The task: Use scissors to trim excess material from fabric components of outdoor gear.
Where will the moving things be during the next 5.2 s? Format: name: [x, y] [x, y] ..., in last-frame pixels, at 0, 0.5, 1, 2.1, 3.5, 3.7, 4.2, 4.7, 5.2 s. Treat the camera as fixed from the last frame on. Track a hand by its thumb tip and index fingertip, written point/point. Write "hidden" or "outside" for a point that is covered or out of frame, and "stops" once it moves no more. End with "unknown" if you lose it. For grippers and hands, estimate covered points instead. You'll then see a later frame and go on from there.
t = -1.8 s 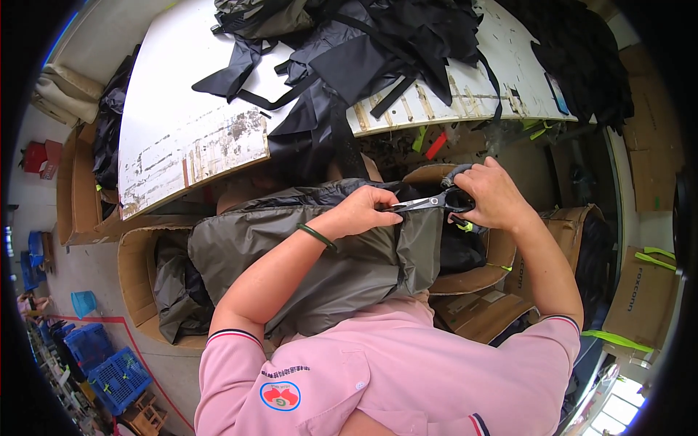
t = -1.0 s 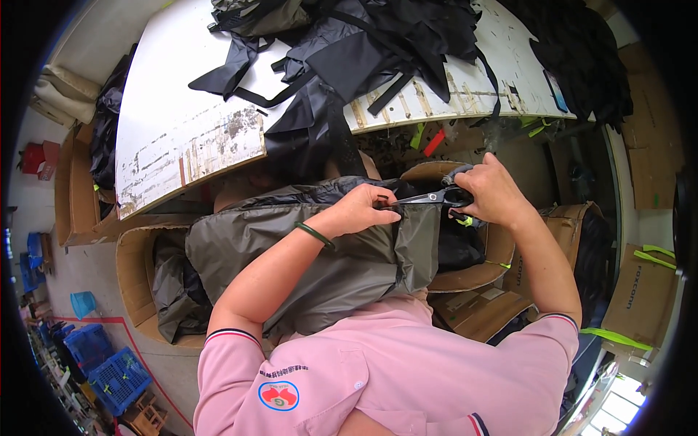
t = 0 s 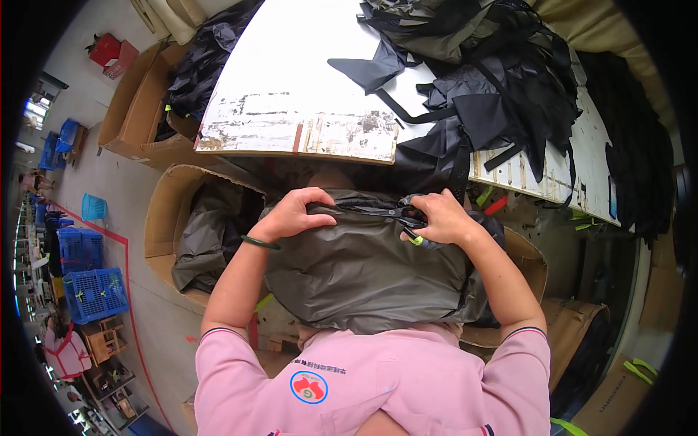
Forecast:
black-handled scissors: [395, 214] [389, 214] [383, 213] [373, 214] hidden hidden [624, 307] [469, 325] [514, 284]
olive fabric backpack shell: [369, 265] [365, 268] [364, 267] [366, 267] [265, 241] [392, 252] [458, 255] [416, 276] [431, 287]
left hand: [334, 223]/[332, 208] [332, 223]/[330, 209] [332, 225]/[329, 210] [329, 233]/[331, 201] [328, 258]/[319, 217] [255, 151]/[264, 129] [144, 208]/[148, 182] [452, 231]/[456, 212] [473, 265]/[486, 254]
right hand: [404, 238]/[420, 216] [397, 242]/[411, 219] [391, 238]/[408, 217] [376, 242]/[395, 221] unknown

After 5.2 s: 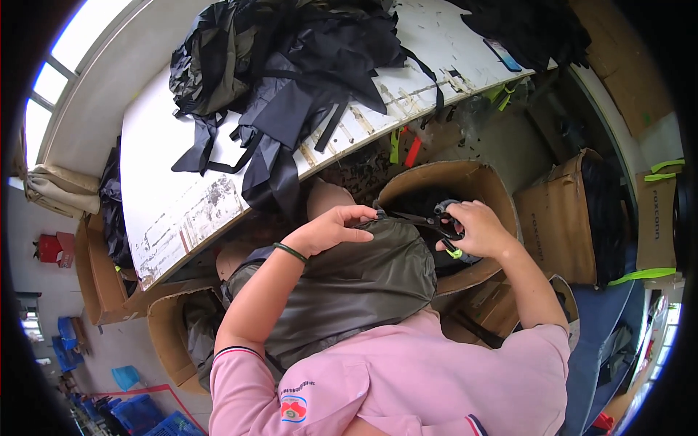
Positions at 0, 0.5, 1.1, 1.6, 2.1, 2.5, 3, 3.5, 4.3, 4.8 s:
black-handled scissors: [432, 222] [422, 224] [424, 222] [413, 207] [398, 194] [395, 205] [360, 222] [354, 226] [344, 232] [354, 229]
olive fabric backpack shell: [344, 283] [343, 289] [344, 290] [342, 290] [328, 290] [320, 296] [317, 301] [312, 302] stops
left hand: [369, 238]/[378, 219] [371, 248]/[381, 229] [372, 249]/[383, 229] [373, 246]/[385, 227] [315, 249]/[315, 243] [317, 247]/[321, 251] [317, 247]/[317, 251] [317, 246]/[313, 249] [318, 243]/[313, 247] [271, 224]/[272, 218]
right hand: [440, 251]/[453, 225] [437, 247]/[450, 220] [440, 242]/[454, 219] [422, 232]/[435, 209] [395, 220]/[402, 211] [403, 219]/[407, 205] [386, 228]/[384, 201] [379, 234]/[381, 209] [369, 242]/[370, 214] [373, 246]/[377, 215]

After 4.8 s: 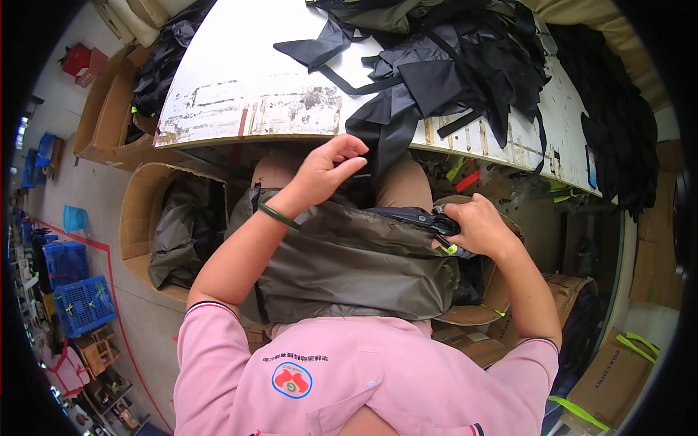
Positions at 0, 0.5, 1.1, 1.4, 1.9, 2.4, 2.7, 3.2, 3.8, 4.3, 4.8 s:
black-handled scissors: [428, 221] [430, 223] [421, 221] [433, 221] [443, 214] [339, 193] [278, 204] [271, 209] [279, 212] [268, 206] [314, 131]
olive fabric backpack shell: [349, 264] [346, 265] [347, 265] [339, 254] [333, 251] [318, 256] [309, 265] [311, 265] [322, 271] [320, 261] [242, 240]
left hand: [367, 166]/[369, 161] [385, 213]/[381, 214] [384, 208]/[381, 210] [285, 144]/[292, 152] [269, 202]/[261, 200] [251, 219]/[248, 211] [248, 230]/[240, 222] [247, 233]/[237, 226] [249, 234]/[241, 226] [240, 231]/[238, 219] [112, 245]/[120, 242]
right hand: [436, 246]/[453, 222] [440, 250]/[457, 227] [435, 244]/[452, 224] [440, 243]/[459, 227] [446, 232]/[466, 220] [350, 215]/[363, 188] [302, 218]/[308, 189] [291, 226]/[300, 198] [296, 233]/[311, 206] [285, 231]/[299, 199] [313, 159]/[327, 140]

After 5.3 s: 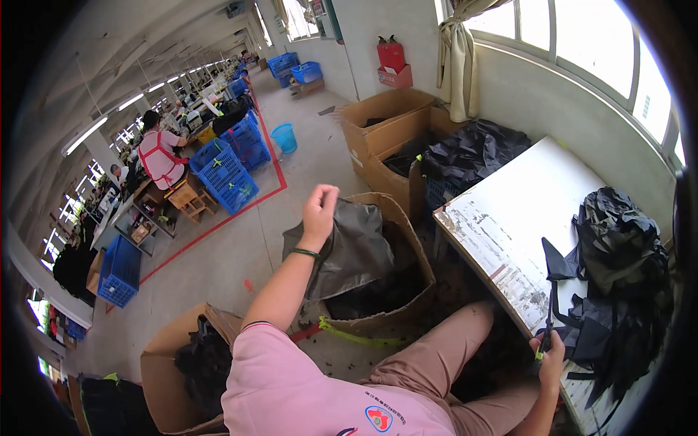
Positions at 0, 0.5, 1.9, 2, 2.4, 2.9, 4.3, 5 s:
black-handled scissors: [546, 336] [561, 339] [582, 415] [583, 415] [590, 404] [590, 373] [588, 385] [632, 349]
olive and black fabric bundle with mesh straps: [616, 240] [616, 240] [618, 184] [619, 152] [621, 138] [562, 248] [515, 226] [515, 226]
left hand: [344, 199]/[343, 199] [496, 252]/[498, 250] [647, 151]/[647, 135] [647, 108]/[645, 89] unknown
right hand: [534, 343]/[542, 343] [551, 348]/[558, 343] [575, 406]/[579, 410] [576, 406]/[579, 410] [589, 391]/[592, 394] [585, 361]/[589, 365] [587, 370]/[589, 372] [625, 341]/[630, 346]

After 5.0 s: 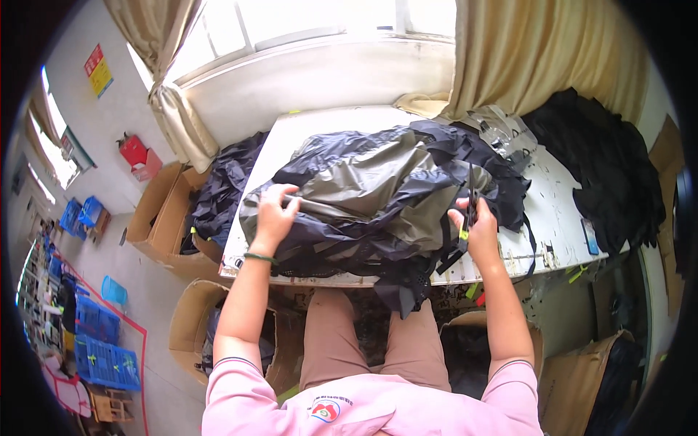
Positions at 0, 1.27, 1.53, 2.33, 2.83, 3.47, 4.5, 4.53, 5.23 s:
black-handled scissors: [471, 207] [473, 287] [472, 302] [452, 329] [357, 322] [369, 333] [354, 342] stops
olive fabric backpack shell: [365, 185] [355, 375] [367, 370] [365, 371] [354, 375] [349, 376] [347, 380] stops
left hand: [302, 205]/[293, 185] [214, 304]/[219, 303] [267, 318]/[268, 314] [312, 343]/[309, 331] [321, 335]/[318, 325] [321, 355]/[324, 347] stops
right hand: [453, 211]/[467, 207] [583, 216]/[583, 214] [467, 309]/[472, 304] [449, 336]/[454, 327] [368, 337]/[371, 325] [379, 352]/[387, 330] [363, 358]/[375, 338] stops

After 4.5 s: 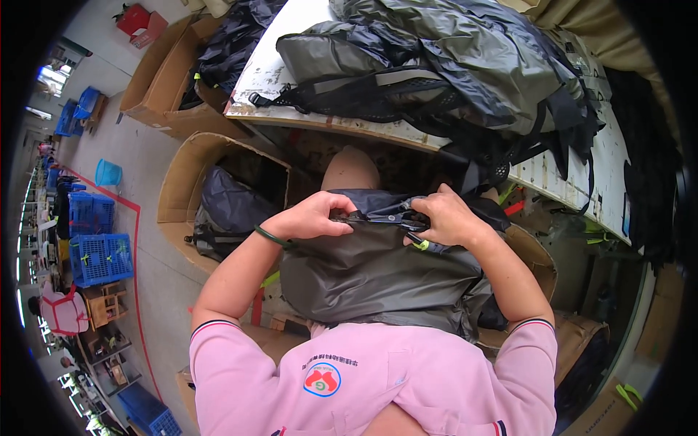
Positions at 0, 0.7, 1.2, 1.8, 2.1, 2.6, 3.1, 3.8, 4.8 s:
black-handled scissors: [397, 219] [390, 219] [392, 217] [372, 205] [355, 211] [351, 212] [344, 213] [351, 219] hidden
olive fabric backpack shell: [380, 270] [377, 269] [376, 267] [359, 272] [358, 276] [351, 282] [343, 291] [347, 298] [54, 256]
left hand: [350, 233]/[354, 222] [350, 235]/[355, 223] [347, 232]/[352, 214] [303, 229]/[312, 207] [303, 238]/[313, 214] [305, 242]/[316, 219] [307, 251]/[319, 226] [299, 262]/[310, 237] [338, 296]/[327, 265]
right hand: [408, 243]/[426, 219] [403, 244]/[420, 221] [405, 239]/[420, 223] [384, 233]/[400, 207] [369, 239]/[387, 210] [366, 235]/[380, 206] [361, 244]/[373, 207] [371, 248]/[378, 209] unknown

